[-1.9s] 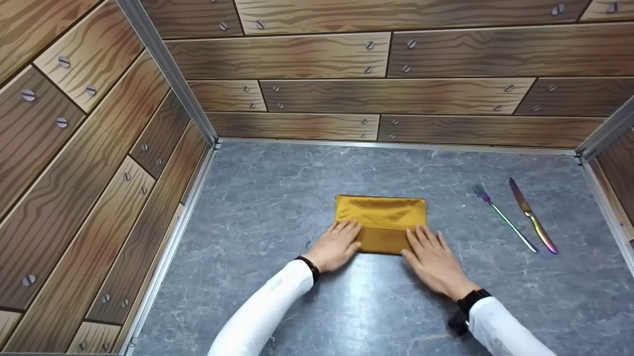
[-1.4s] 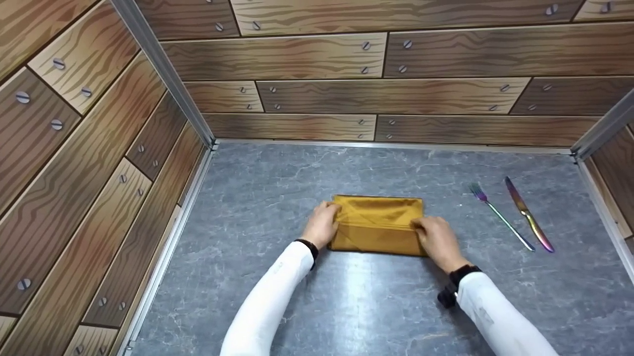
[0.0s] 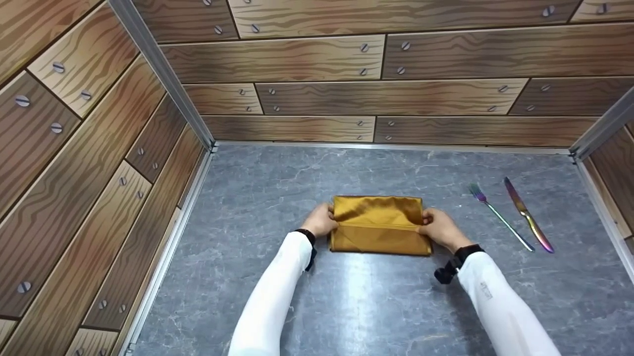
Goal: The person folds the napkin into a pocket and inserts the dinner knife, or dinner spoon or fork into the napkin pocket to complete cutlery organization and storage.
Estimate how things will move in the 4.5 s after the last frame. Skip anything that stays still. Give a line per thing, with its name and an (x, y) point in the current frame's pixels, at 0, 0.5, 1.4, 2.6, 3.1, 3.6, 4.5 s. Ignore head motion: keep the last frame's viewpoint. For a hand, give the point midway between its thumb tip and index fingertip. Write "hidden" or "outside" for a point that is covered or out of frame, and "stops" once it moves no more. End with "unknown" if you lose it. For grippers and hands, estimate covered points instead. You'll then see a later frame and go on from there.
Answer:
golden cloth napkin: (379, 224) (380, 226) (381, 227) (384, 241) stops
left hand: (345, 223) (342, 228) (346, 226) (355, 246) (356, 254) (353, 249) (351, 251)
right hand: (424, 229) (424, 229) (424, 230) (434, 236) (421, 246) (421, 247) (428, 253)

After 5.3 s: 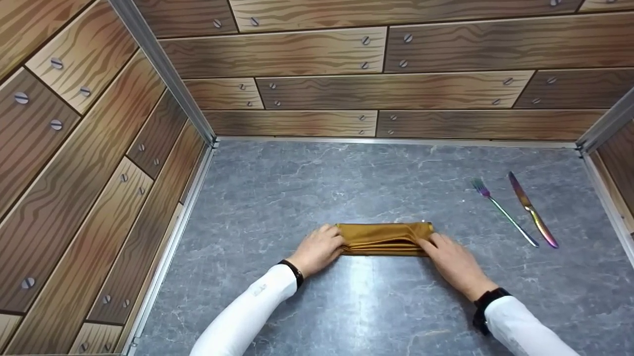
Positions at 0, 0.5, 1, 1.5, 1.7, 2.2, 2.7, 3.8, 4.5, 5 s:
left hand: (354, 250) (349, 247) (355, 244) (387, 250) (387, 251) (386, 253) (387, 255) (384, 244) (385, 247) (376, 245)
right hand: (429, 248) (435, 253) (432, 252) (433, 252) (422, 247) (398, 250) (394, 248) (393, 251) (402, 253) (405, 250)

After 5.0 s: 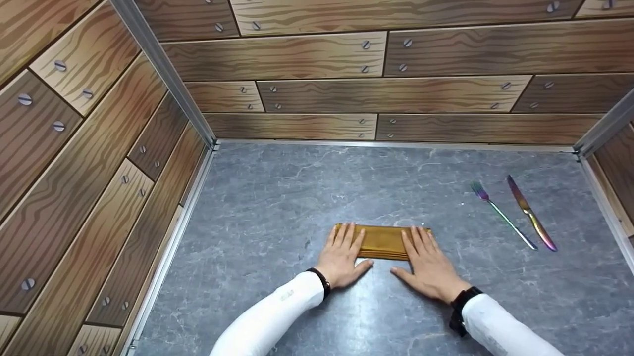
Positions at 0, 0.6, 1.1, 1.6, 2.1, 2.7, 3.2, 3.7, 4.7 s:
left hand: (375, 248) (375, 247) (374, 246) (369, 245) (370, 245) (372, 244) (359, 236) (356, 238) (352, 221)

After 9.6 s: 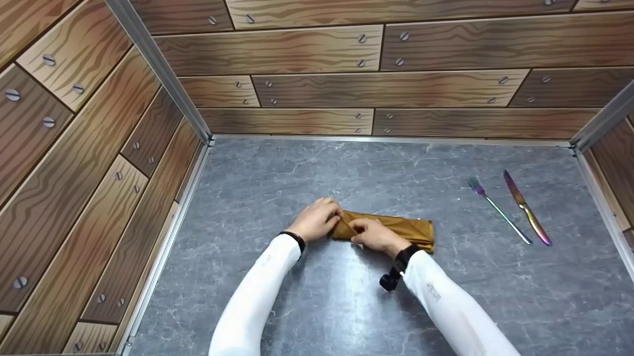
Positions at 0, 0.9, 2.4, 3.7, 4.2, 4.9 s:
golden cloth napkin: (385, 228) (381, 232) (383, 233) (379, 222) (379, 217) (377, 225)
right hand: (356, 240) (404, 220) (421, 222) (424, 224) (423, 225) (406, 235)

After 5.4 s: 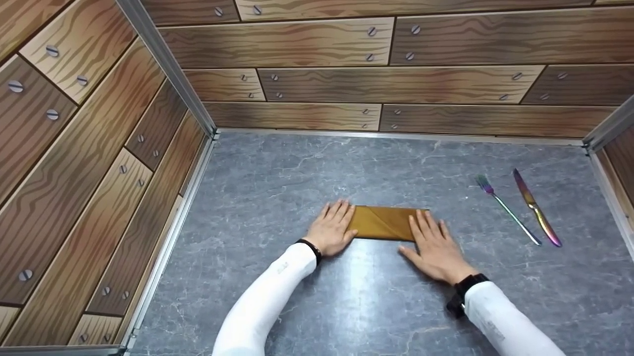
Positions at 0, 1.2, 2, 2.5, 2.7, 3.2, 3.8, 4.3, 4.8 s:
iridescent metal fork: (508, 210) (508, 210) (508, 210) (508, 210) (508, 210) (509, 210) (505, 210) (489, 216) (471, 217)
left hand: (364, 221) (363, 258) (381, 274) (383, 272) (384, 272) (427, 266) (462, 267) unknown
right hand: (412, 235) (418, 221) (399, 206) (427, 193) (467, 192) (513, 212) (502, 210) (487, 216) (476, 223)

